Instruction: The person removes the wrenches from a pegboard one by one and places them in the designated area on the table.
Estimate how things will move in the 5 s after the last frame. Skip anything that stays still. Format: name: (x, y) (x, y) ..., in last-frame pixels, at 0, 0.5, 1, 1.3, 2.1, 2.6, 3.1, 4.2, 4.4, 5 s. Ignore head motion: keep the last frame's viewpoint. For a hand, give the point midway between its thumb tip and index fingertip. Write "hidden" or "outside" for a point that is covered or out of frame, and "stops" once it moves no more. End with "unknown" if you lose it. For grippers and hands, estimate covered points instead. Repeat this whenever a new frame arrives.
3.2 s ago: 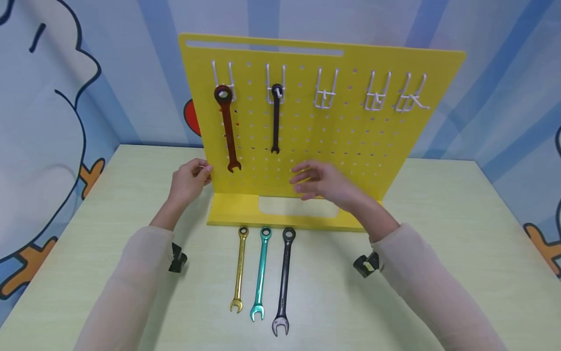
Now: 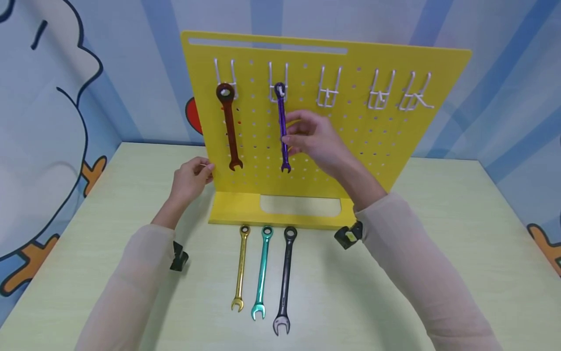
small purple wrench: (283, 128) (286, 131) (286, 135) (289, 136) (299, 166) (304, 208) (311, 243) (312, 264) stops
right hand: (282, 135) (284, 139) (285, 142) (288, 144) (297, 172) (303, 206) (309, 237) (309, 256) stops

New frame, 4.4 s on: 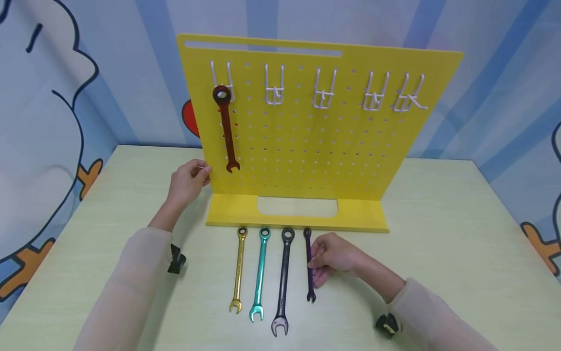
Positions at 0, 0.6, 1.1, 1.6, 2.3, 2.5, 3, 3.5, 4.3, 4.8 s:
right hand: (306, 257) (308, 255) (308, 253) (305, 245) (302, 235) (301, 230) (297, 221) (285, 204) (272, 185) (263, 178)

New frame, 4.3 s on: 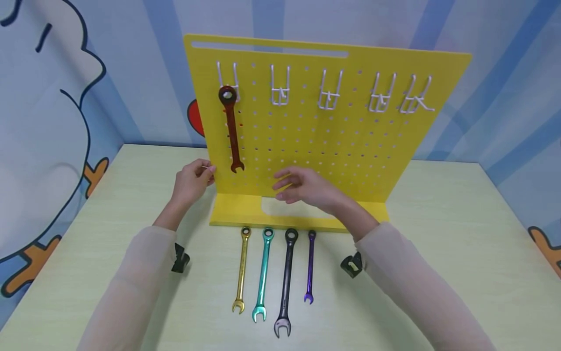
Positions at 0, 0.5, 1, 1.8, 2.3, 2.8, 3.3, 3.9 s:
large red wrench: (232, 131) (232, 131) (232, 131) (232, 131) (232, 130) (236, 138) (238, 142) (237, 142)
right hand: (276, 186) (267, 179) (258, 171) (242, 152) (237, 146) stops

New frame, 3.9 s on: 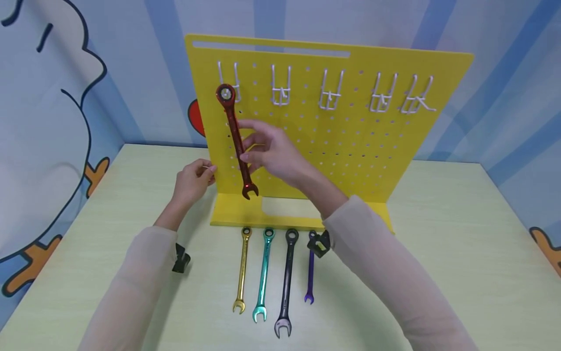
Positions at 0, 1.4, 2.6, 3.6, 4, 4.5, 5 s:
large red wrench: (238, 142) (256, 159) (295, 210) (325, 241) (333, 254) (339, 273) (340, 280)
right hand: (241, 142) (258, 161) (293, 204) (320, 230) (328, 241) (333, 258) (333, 264)

